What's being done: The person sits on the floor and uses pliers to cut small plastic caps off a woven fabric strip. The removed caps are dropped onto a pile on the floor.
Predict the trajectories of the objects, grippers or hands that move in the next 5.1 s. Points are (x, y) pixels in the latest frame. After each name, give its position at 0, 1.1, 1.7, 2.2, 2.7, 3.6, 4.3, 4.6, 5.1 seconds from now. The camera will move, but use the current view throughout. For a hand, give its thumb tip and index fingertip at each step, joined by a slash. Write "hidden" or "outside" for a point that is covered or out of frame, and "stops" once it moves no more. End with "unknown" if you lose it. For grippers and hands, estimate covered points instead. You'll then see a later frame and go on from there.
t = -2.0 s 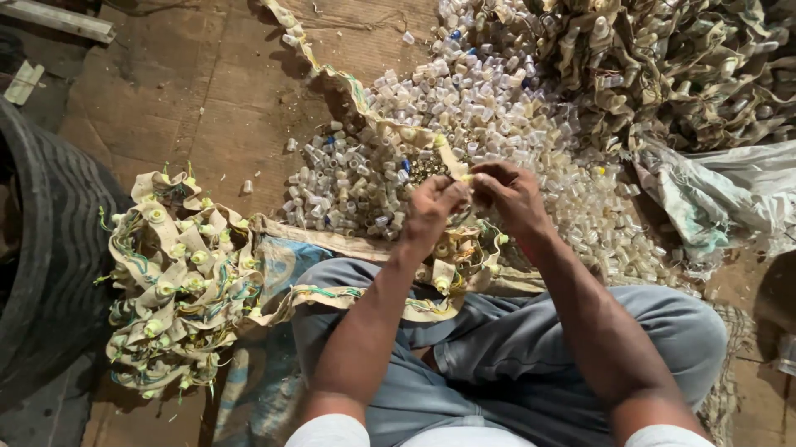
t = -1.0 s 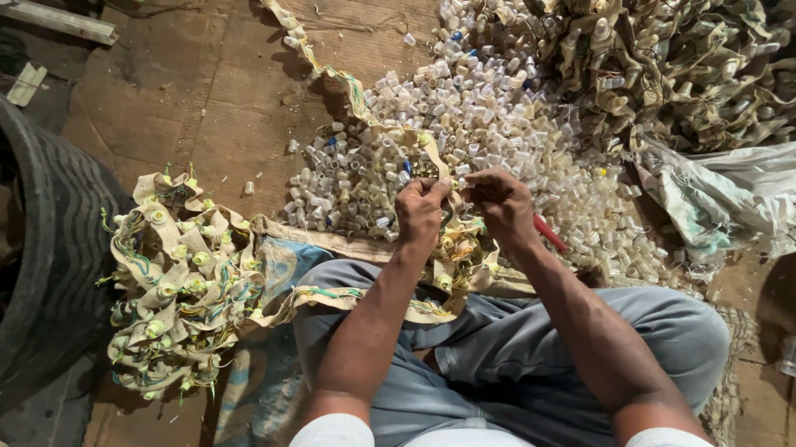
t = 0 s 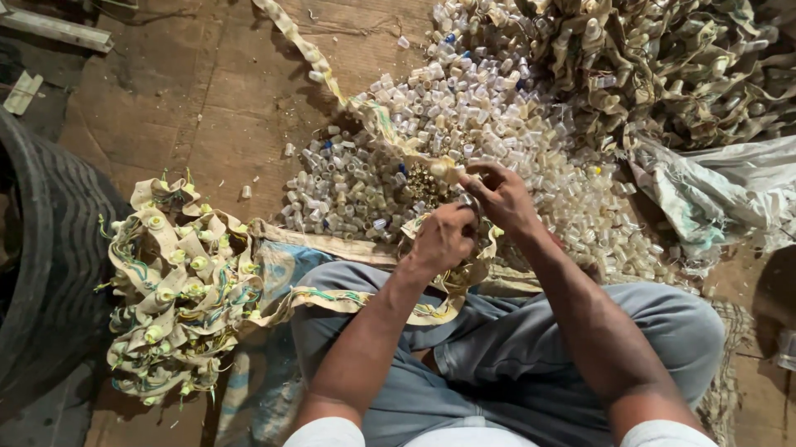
beige woven fabric strip with caps: (479, 248) (467, 248) (461, 240) (466, 242) (452, 239) stops
left hand: (469, 228)/(470, 223) (455, 197)/(452, 175) (452, 199)/(447, 176) (428, 193)/(425, 181) (429, 183)/(424, 171) (437, 178)/(433, 176) (454, 188)/(452, 193) (441, 182)/(439, 190) (441, 184)/(437, 193)
right hand: (464, 181)/(468, 166) (463, 188)/(463, 181) (473, 185)/(468, 180) (477, 174)/(468, 182) (465, 187)/(464, 175) (472, 182)/(469, 170) (473, 177)/(464, 183) (463, 193)/(463, 176) (495, 180)/(486, 159)

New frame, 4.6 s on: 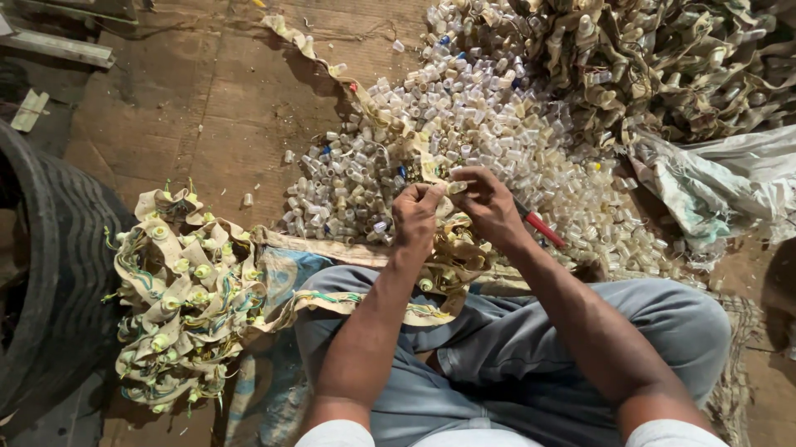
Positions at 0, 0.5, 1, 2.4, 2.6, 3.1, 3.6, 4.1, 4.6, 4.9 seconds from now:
beige woven fabric strip with caps: (455, 241) (457, 242) (464, 240) (473, 250) (460, 238) (456, 237) (455, 238) (468, 251) (456, 238) (456, 238)
left hand: (440, 184)/(438, 193) (439, 187)/(436, 196) (461, 199)/(463, 206) (470, 229)/(474, 217) (456, 184)/(461, 196) (444, 189)/(445, 189) (445, 187)/(444, 191) (474, 216)/(476, 216) (456, 188)/(453, 186) (450, 189)/(448, 190)
right hand: (460, 195)/(460, 178) (493, 181)/(483, 160) (473, 173)/(471, 180) (471, 174)/(469, 176) (476, 178)/(467, 180) (463, 193)/(454, 187) (463, 194)/(461, 177) (475, 169)/(470, 158) (466, 177)/(470, 184) (462, 186)/(465, 181)

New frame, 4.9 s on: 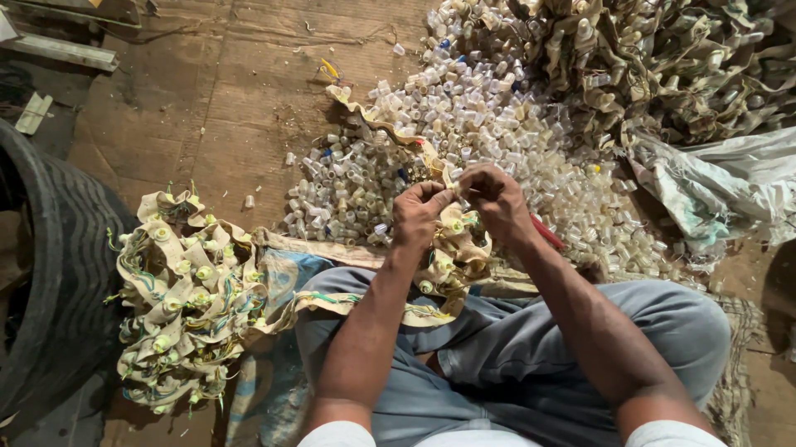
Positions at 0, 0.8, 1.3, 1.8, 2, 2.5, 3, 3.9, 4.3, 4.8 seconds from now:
beige woven fabric strip with caps: (455, 241) (459, 245) (451, 247) (451, 249) (453, 249) (458, 252) (454, 253) (468, 262) (463, 248) (462, 248)
left hand: (449, 193)/(447, 193) (466, 213)/(466, 196) (441, 183)/(444, 188) (445, 185)/(446, 190) (444, 187)/(443, 190) (460, 199)/(452, 209) (444, 190)/(442, 188) (467, 224)/(463, 220) (445, 180)/(430, 181) (446, 186)/(444, 189)
right hand: (461, 189)/(464, 185) (477, 165)/(465, 184) (455, 202)/(450, 189) (462, 195)/(460, 187) (483, 182)/(474, 174) (468, 186)/(465, 185) (466, 189)/(470, 200) (469, 185)/(469, 188) (462, 184)/(457, 182) (464, 183)/(462, 182)

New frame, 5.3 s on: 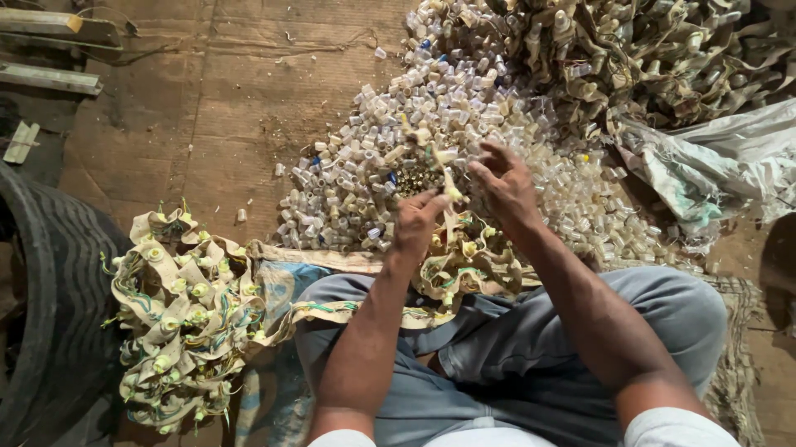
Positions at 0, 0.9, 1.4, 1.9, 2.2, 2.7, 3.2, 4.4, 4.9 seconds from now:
left hand: (446, 194)/(454, 202) (435, 190)/(441, 193) (434, 187)/(434, 192) (432, 188)/(427, 191) (428, 185)/(429, 192) (429, 186)/(430, 192) (422, 184)/(423, 192) stops
right hand: (474, 166)/(481, 144) (443, 206)/(441, 189) (449, 191)/(453, 175) (450, 193)/(450, 184) (451, 202)/(448, 201) (445, 204)/(444, 186) (485, 165)/(477, 160) (441, 204)/(445, 185) (443, 197)/(442, 183)

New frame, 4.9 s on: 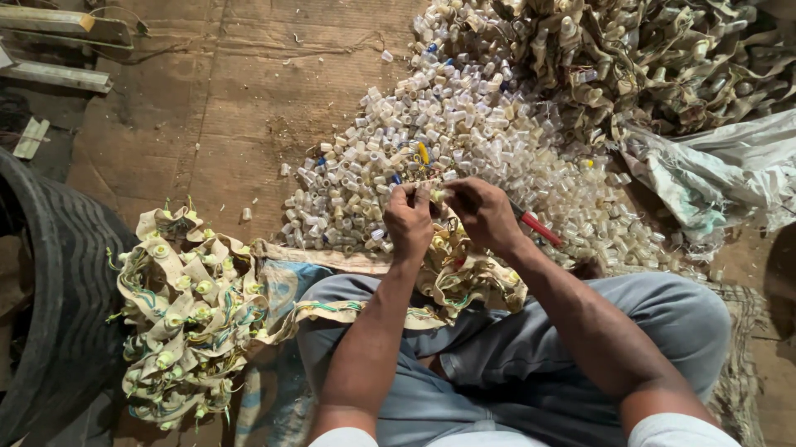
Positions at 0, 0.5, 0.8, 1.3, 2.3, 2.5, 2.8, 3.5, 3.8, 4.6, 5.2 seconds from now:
red-handled pliers: (529, 220) (529, 220) (529, 220) (529, 220) (524, 257) (525, 255) (514, 247) (505, 209) (472, 228) (446, 220) (459, 212)
left hand: (425, 185)/(420, 194) (425, 186)/(419, 196) (418, 185)/(419, 192) (444, 193)/(432, 184) (432, 199)/(419, 193) (431, 196)/(417, 189) (431, 191)/(411, 180) (427, 185)/(401, 167) (419, 175)/(387, 160) (427, 181)/(399, 155) (404, 175)/(387, 168)
right hand: (446, 199)/(445, 185) (463, 201)/(453, 186) (485, 176)/(494, 143) (451, 202)/(446, 192) (523, 234)/(537, 216) (523, 236)/(535, 213) (523, 235)/(534, 239) (518, 210)/(513, 204) (494, 259)/(484, 239) (473, 255)/(474, 246) (470, 224)/(473, 228)

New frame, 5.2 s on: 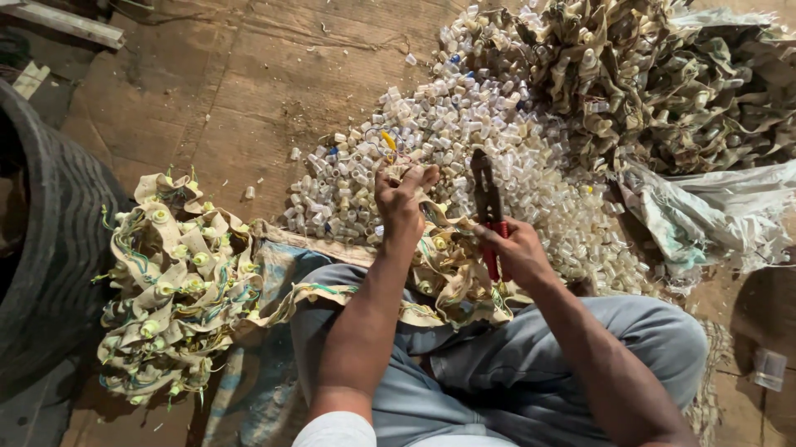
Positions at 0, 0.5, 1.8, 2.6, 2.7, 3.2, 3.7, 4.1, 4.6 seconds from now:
beige woven fabric strip with caps: (450, 263) (451, 261) (464, 272) (455, 269) (455, 268) (454, 264) stops
red-handled pliers: (490, 211) (493, 211) (524, 183) (504, 196) (510, 195) (492, 195) (476, 222) (475, 220) (487, 217)
left hand: (419, 173)/(402, 164) (422, 167)/(411, 162) (461, 211)/(457, 192) (444, 191)/(434, 175) (444, 189)/(433, 173) (433, 186)/(424, 170) (436, 183)/(433, 181) (437, 185)/(428, 175) (425, 177)/(413, 163)
right hand: (479, 229)/(480, 234) (486, 233)/(486, 237) (497, 201)/(514, 181) (491, 230)/(499, 193) (501, 224)/(505, 188) (490, 237)/(483, 224) (491, 265)/(475, 225) (496, 265)/(477, 225) (483, 232)/(481, 244)

